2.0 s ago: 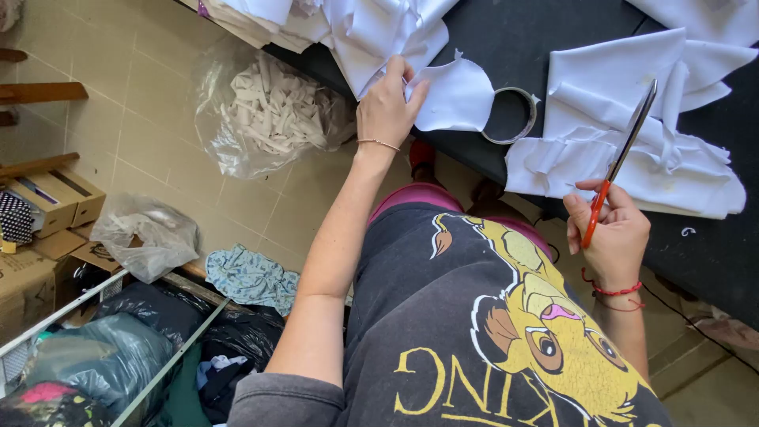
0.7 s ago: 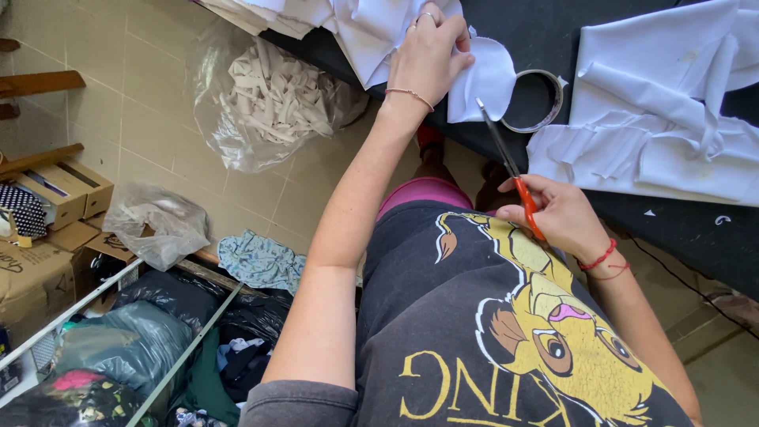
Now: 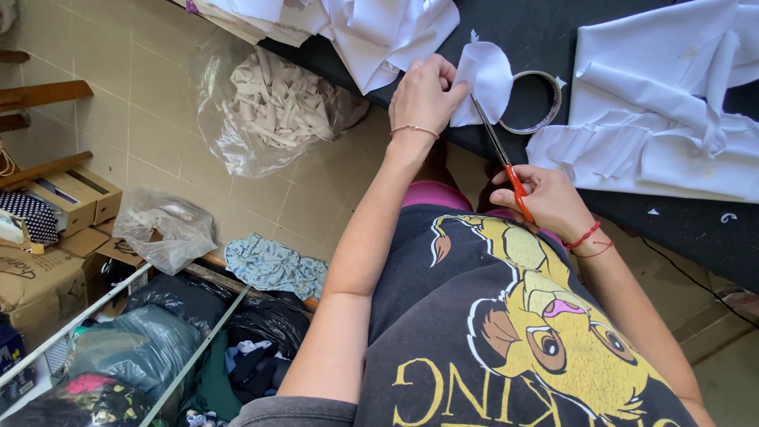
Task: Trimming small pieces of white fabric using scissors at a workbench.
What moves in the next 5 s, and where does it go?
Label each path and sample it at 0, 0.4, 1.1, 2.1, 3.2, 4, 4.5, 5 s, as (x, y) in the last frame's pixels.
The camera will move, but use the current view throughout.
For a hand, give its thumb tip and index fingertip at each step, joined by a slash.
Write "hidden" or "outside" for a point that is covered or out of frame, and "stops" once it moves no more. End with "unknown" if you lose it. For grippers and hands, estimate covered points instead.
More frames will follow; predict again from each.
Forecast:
red-handled scissors: (505, 164) (506, 162) (491, 189) (475, 163) (470, 153) (466, 146) (461, 131) (478, 152)
small rounded white fabric piece: (484, 83) (479, 79) (470, 79) (472, 92) (475, 96) (474, 103) stops
left hand: (463, 87)/(453, 87) (460, 92)/(461, 83) (452, 91)/(447, 65) (447, 115)/(440, 81) (445, 116)/(423, 77) (443, 114)/(434, 88) (446, 114)/(446, 100) (427, 100)/(431, 87)
right hand: (489, 196)/(491, 188) (496, 199)/(492, 193) (503, 211)/(481, 220) (457, 196)/(462, 186) (450, 193)/(458, 178) (445, 189)/(453, 172) (446, 172)/(451, 158) (474, 188)/(462, 171)

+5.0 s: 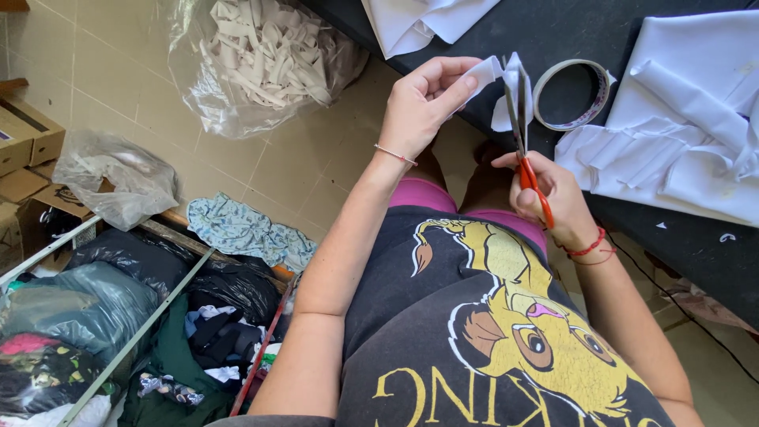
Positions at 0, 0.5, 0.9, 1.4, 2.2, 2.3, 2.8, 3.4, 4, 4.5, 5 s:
red-handled scissors: (523, 152) (507, 143) (505, 139) (504, 137) (648, 108) (680, 117) outside outside outside outside outside
short white fabric strip: (480, 78) (479, 90) (471, 100) (466, 103) (540, 165) (565, 180) outside outside outside outside outside
left hand: (475, 81)/(480, 66) (476, 86)/(477, 83) (483, 95)/(481, 93) (481, 93)/(478, 94) (544, 160)/(544, 147) (558, 177)/(556, 163) outside outside outside outside outside
right hand: (520, 196)/(495, 168) (501, 188)/(483, 161) (491, 190)/(483, 156) (480, 189)/(486, 160) (572, 150)/(599, 121) (601, 164)/(630, 133) outside outside outside outside outside

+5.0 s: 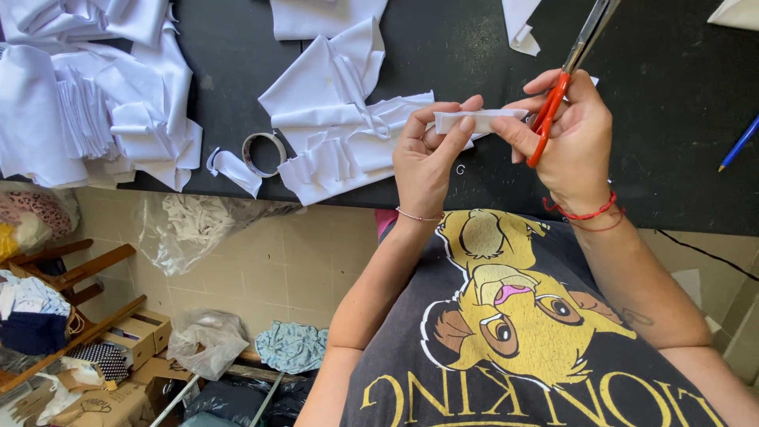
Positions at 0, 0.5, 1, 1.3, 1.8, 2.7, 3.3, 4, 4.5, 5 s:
red-handled scissors: (567, 71) (513, 89) (512, 84) (512, 85) (560, 75) (490, 174) (495, 169) (511, 161) (512, 149) (547, 142)
short white fabric strip: (479, 121) (484, 141) (480, 147) (481, 150) (468, 120) (438, 77) (445, 80) (487, 101) (493, 101) (503, 105)
left hand: (469, 122)/(457, 113) (467, 157)/(448, 149) (481, 176)/(451, 156) (472, 163)/(448, 158) (464, 137)/(473, 119) (443, 103)/(423, 60) (454, 108)/(429, 65) (487, 130)/(465, 86) (494, 131)/(474, 91) (489, 126)/(489, 100)
right hand: (495, 120)/(531, 94) (485, 147)/(500, 116) (482, 147)/(498, 111) (480, 144)/(501, 114) (522, 125)/(528, 94) (520, 222)/(462, 198) (510, 216)/(472, 192) (545, 220)/(483, 184) (528, 204)/(490, 184) (555, 204)/(515, 164)

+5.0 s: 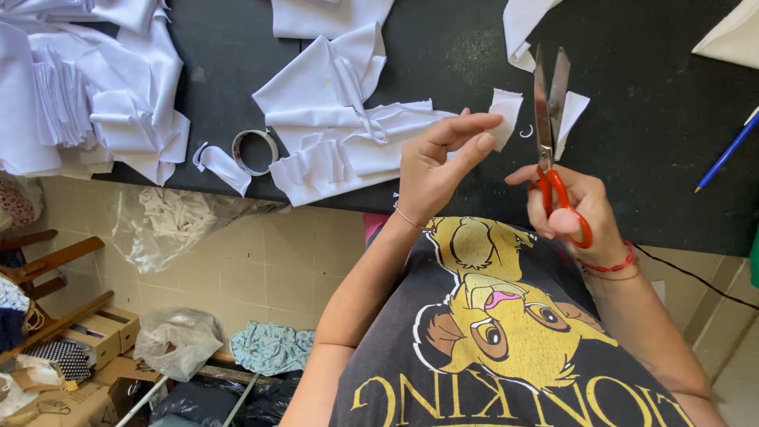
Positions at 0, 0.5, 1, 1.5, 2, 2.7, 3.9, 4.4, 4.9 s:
red-handled scissors: (547, 158) (534, 186) (538, 188) (567, 171) (564, 158) (581, 155) (560, 147) (520, 110) (465, 51)
short white fabric strip: (503, 119) (501, 151) (505, 154) (474, 162) (325, 159) (333, 164) hidden hidden hidden
bundle of white fabric pieces: (362, 152) (362, 152) (362, 152) (362, 152) (362, 152) (368, 159) (414, 151) (384, 191) (184, 105)
tapered white fabric scrap: (350, 88) (350, 88) (350, 88) (350, 88) (350, 88) (350, 88) (377, 104) (402, 118) (434, 90)
narrow rolled white fabric scrap: (312, 117) (312, 117) (312, 117) (312, 117) (312, 117) (312, 117) (339, 124) (369, 110) (399, 48)
left hand: (492, 138)/(493, 113) (507, 152)/(491, 119) (512, 151)/(506, 88) (476, 153)/(458, 158) (328, 169)/(320, 148) (301, 189)/(278, 193) (394, 170)/(381, 161) (354, 195)/(348, 173) (195, 123)/(204, 102)
right hand: (554, 219)/(513, 177) (538, 239)/(514, 195) (519, 237)/(524, 201) (543, 201)/(544, 182) (539, 192)/(544, 170) (551, 190)/(558, 173) (531, 186)/(537, 161) (494, 157)/(497, 148) (421, 88)/(445, 91)

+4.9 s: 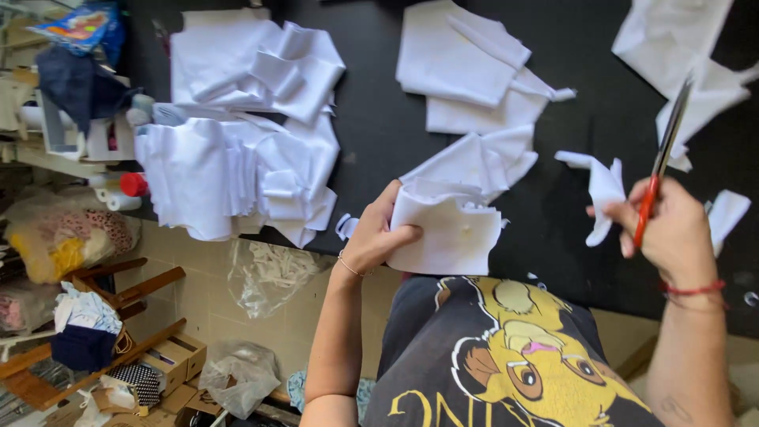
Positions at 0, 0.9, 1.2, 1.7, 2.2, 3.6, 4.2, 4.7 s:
red-handled scissors: (658, 172) (571, 214) (517, 197) (552, 227) (549, 230) (550, 245) stops
tapered white fabric scrap: (607, 196) (513, 184) stops
narrow rolled white fabric scrap: (578, 160) (543, 206) stops
long white fabric panel: (294, 71) (294, 71) (294, 71) (294, 71) (297, 71) (415, 146) (452, 182) (440, 194)
left hand: (415, 230)/(414, 209) (381, 10)/(386, 7) (350, 176)/(357, 183) (313, 131)/(295, 109) (310, 116)/(292, 98) (323, 169)/(336, 176) (386, 201)/(384, 180) (341, 225)/(335, 207)
right hand: (607, 200)/(633, 204) (529, 234)/(543, 232) (486, 227)/(500, 215) (536, 258)/(548, 237) (531, 259)/(547, 241) (465, 171)/(416, 145) (401, 199)/(407, 180) (501, 146)/(509, 116)

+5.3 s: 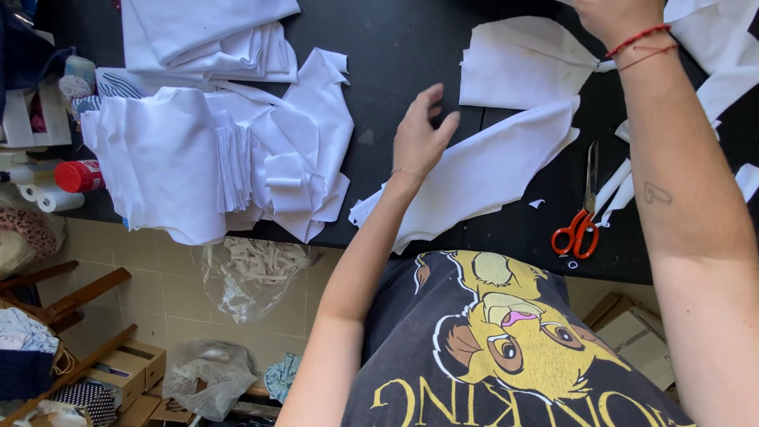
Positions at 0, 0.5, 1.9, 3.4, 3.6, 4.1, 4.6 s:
tapered white fabric scrap: (621, 196) (621, 196) outside outside (733, 240) (739, 233) (757, 252)
folded white fabric panel: (525, 31) (558, 32) (667, 94) (667, 94) hidden hidden hidden
folded white fabric sleeve piece: (524, 65) (496, 80) (467, 179) stops
left hand: (453, 115)/(442, 86) (482, 102)/(473, 85) outside/(756, 172) (671, 251)/(673, 244) (655, 254)/(652, 249) (665, 226)/(659, 203) (681, 241)/(675, 209)
right hand: (536, 20)/outside (537, 44)/(546, 21) (754, 198)/(749, 184) (715, 256)/(717, 248) (685, 250)/(685, 244) (683, 223)/(686, 223) (683, 237)/(673, 215)

